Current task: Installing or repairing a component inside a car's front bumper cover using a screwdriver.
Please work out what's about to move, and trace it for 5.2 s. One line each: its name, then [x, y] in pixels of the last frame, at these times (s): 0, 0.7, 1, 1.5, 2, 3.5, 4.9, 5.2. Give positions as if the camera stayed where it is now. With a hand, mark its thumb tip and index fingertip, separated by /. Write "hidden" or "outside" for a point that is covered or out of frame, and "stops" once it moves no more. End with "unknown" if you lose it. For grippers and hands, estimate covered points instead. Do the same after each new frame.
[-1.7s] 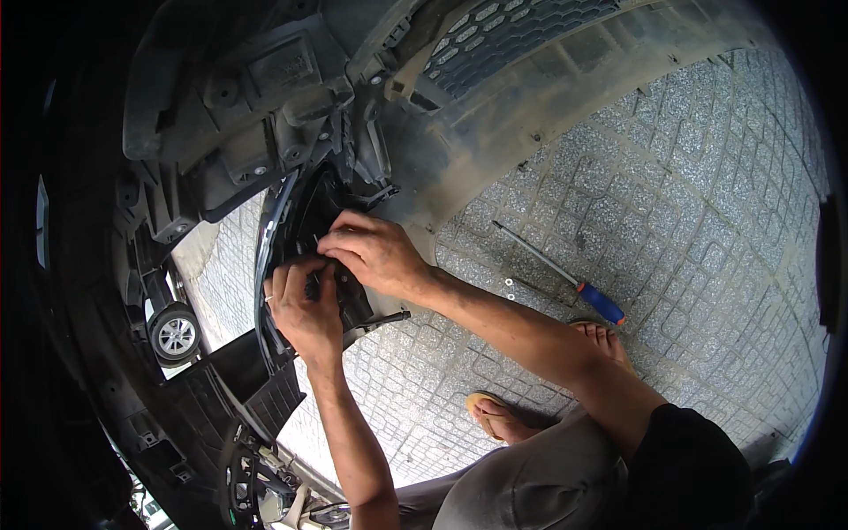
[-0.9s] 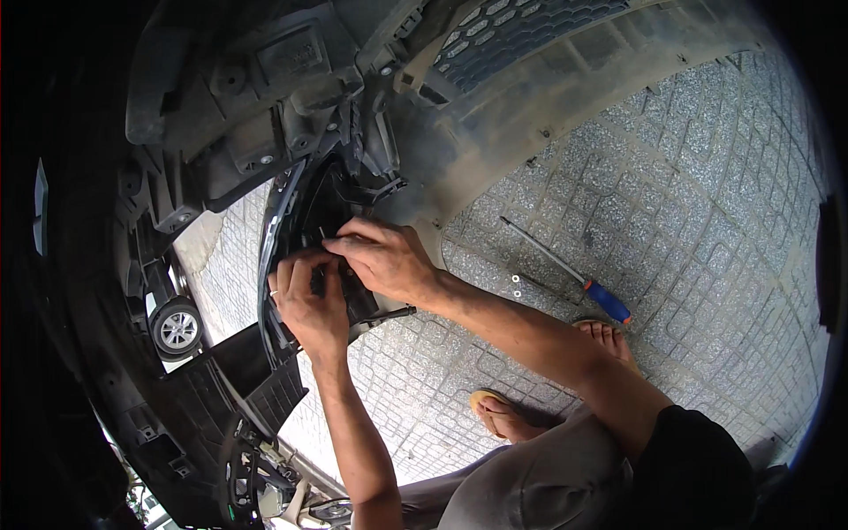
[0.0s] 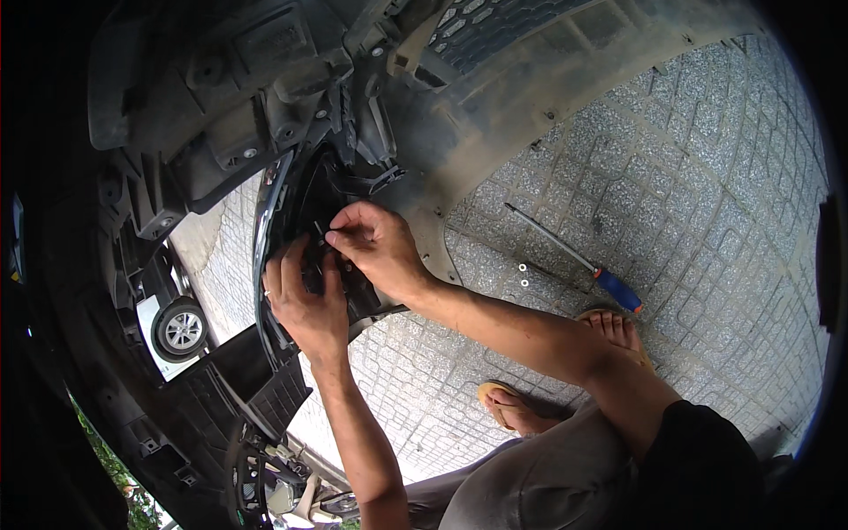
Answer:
blue and orange screwdriver: [578, 257] [578, 257] [578, 257] [578, 257] [575, 254] [411, 349] [414, 336] [412, 329]
left hand: [325, 259]/[310, 243] [323, 262]/[313, 242] [322, 260]/[314, 241] [323, 257]/[312, 242] [327, 245]/[315, 226] [319, 227]/[309, 213] stops
right hand: [331, 236]/[336, 229] [335, 249]/[336, 237] [335, 246]/[333, 237] [334, 246]/[333, 238] [576, 274]/[589, 250] [425, 365]/[426, 334] [438, 354]/[431, 328] [440, 352]/[426, 326]

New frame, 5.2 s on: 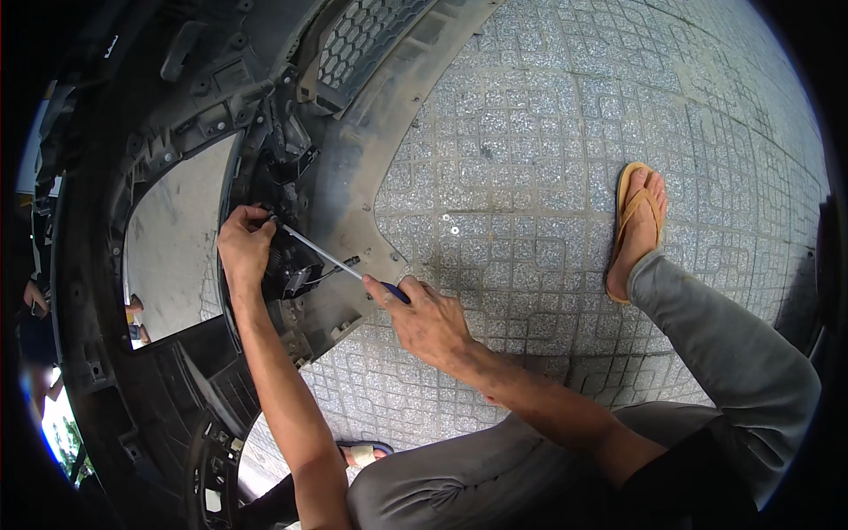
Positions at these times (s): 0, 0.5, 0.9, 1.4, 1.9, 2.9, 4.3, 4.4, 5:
blue and orange screwdriver: [354, 273] [350, 279] [344, 286] [346, 284] [344, 287] [345, 282] [342, 290] stops
left hand: [270, 225]/[262, 216] [266, 225]/[261, 216] [265, 227]/[261, 221] [264, 225]/[262, 219] [264, 226]/[262, 220] [264, 224]/[261, 220] [266, 221]/[254, 196] [266, 221]/[255, 197] [275, 217]/[266, 196]
right hand: [400, 316]/[370, 279] [392, 322]/[366, 284] [388, 334]/[365, 292] [385, 334]/[365, 292] [378, 334]/[362, 293] [379, 327]/[365, 289] [361, 328]/[378, 313] [363, 327]/[378, 311] [358, 321]/[381, 310]

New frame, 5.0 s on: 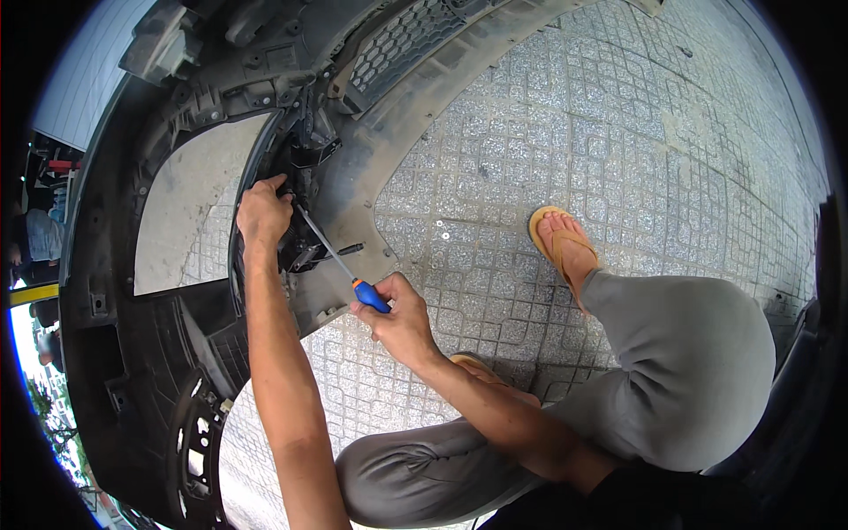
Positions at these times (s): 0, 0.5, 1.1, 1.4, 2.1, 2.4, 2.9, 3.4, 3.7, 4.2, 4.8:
blue and orange screwdriver: [348, 273] [343, 277] [341, 275] [360, 269] [356, 254] [365, 252] [358, 261] [347, 272] stops
left hand: [285, 199]/[279, 178] [278, 206]/[275, 183] [279, 205]/[276, 182] [303, 199]/[299, 176] [308, 188]/[300, 179] [307, 188]/[303, 179] [305, 186]/[302, 179] [302, 194]/[291, 182] [304, 192]/[292, 180] [292, 202]/[286, 176] [280, 208]/[282, 180]
right hand: [354, 301]/[375, 296] [361, 283]/[356, 315] [357, 288]/[359, 308] [371, 282]/[376, 296] [372, 276]/[377, 283] [398, 252]/[386, 275] [373, 285]/[383, 290] [368, 285]/[364, 303] [364, 290]/[369, 304] [368, 282]/[371, 300] [357, 301]/[372, 304]

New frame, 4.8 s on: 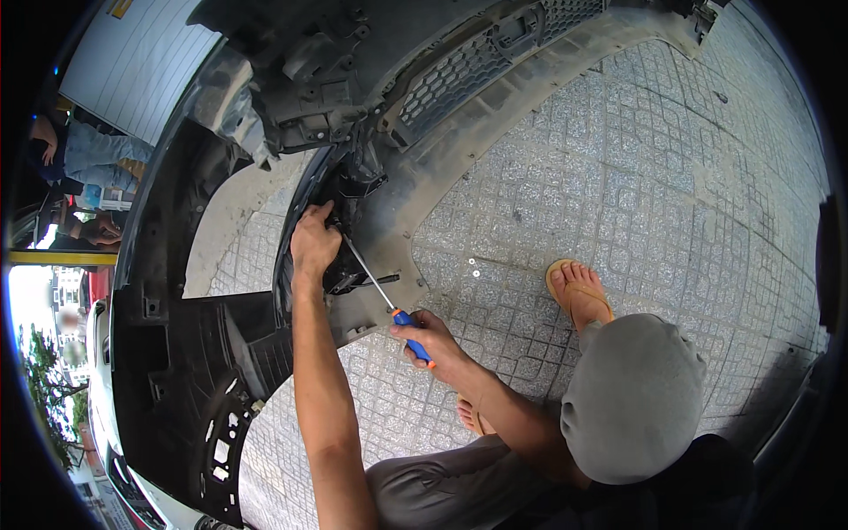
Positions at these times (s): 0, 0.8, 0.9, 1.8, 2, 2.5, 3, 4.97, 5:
left hand: [328, 229]/[331, 203] [322, 224]/[330, 199] [320, 227]/[328, 200] [333, 229]/[330, 202] [334, 227]/[331, 201] [331, 227]/[329, 201] [333, 223]/[330, 199] [359, 214]/[349, 197] [356, 214]/[346, 198]
right hand: [391, 325]/[403, 329] [392, 317]/[400, 329] [390, 315]/[395, 331] [398, 310]/[391, 331] [387, 321]/[395, 329] [394, 312]/[386, 336] [395, 312]/[385, 329] [417, 295]/[412, 311] [414, 295]/[411, 311]

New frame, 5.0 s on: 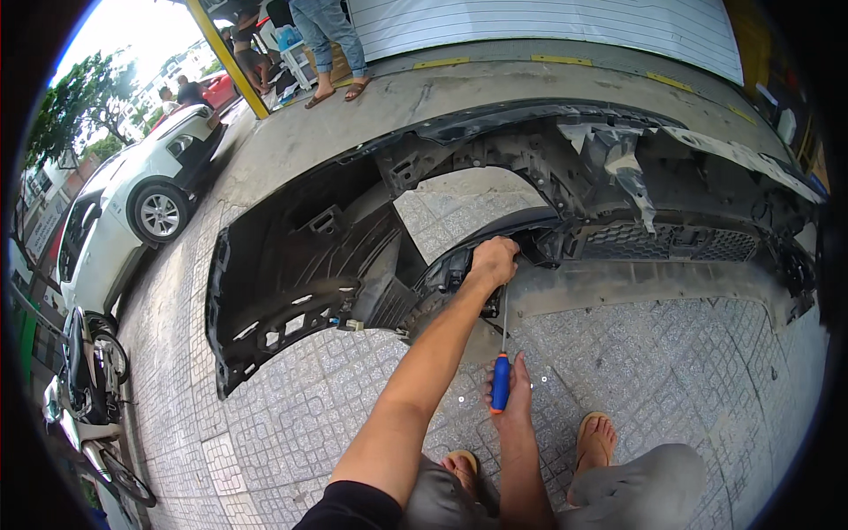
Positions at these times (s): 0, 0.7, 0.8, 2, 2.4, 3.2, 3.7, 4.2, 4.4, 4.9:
blue and orange screwdriver: [504, 341] [490, 338] [493, 335] [494, 342] [483, 338] [506, 343] stops
left hand: [513, 269]/[515, 252] [498, 260]/[502, 244] [497, 258]/[502, 243] [502, 266]/[504, 248] [492, 256]/[500, 239] [517, 267]/[518, 252] stops
right hand: [515, 355]/[498, 364] [491, 354]/[475, 360] [498, 352]/[479, 357] [497, 365]/[480, 370] [474, 364]/[476, 370] [504, 367]/[492, 371] [512, 366]/[496, 373] [500, 367]/[496, 370] [501, 367]/[497, 373] [506, 363]/[493, 366]

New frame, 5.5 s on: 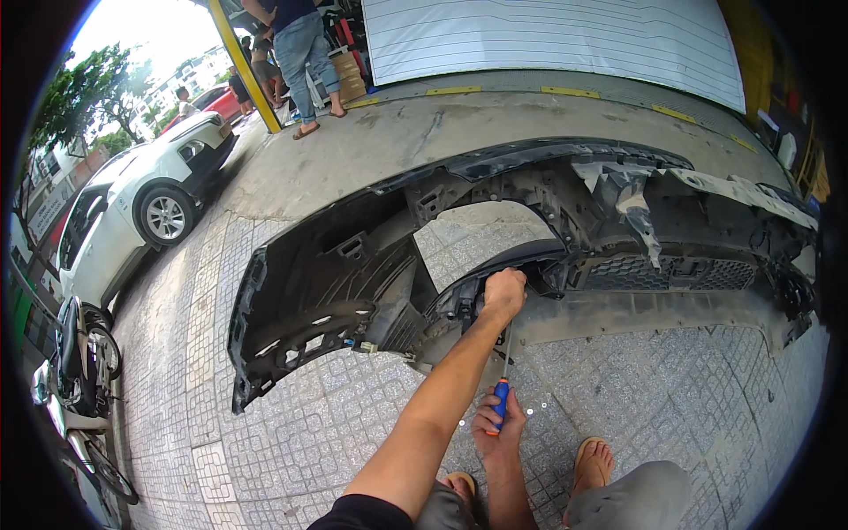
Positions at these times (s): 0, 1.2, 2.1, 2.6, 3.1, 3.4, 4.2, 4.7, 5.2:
left hand: [523, 297]/[519, 288] [504, 291]/[512, 271] [503, 289]/[506, 270] [518, 297]/[518, 284] [520, 296]/[517, 287] [522, 294]/[520, 285] [517, 289]/[518, 285] [524, 279]/[527, 279] [502, 291]/[512, 278]
right hand: [517, 389]/[496, 392] [494, 392]/[488, 392] [487, 397]/[488, 395] [506, 390]/[501, 398] [505, 388]/[498, 390] [507, 389]/[504, 387] [503, 387]/[504, 392] [515, 387]/[500, 388] [495, 390]/[489, 393]

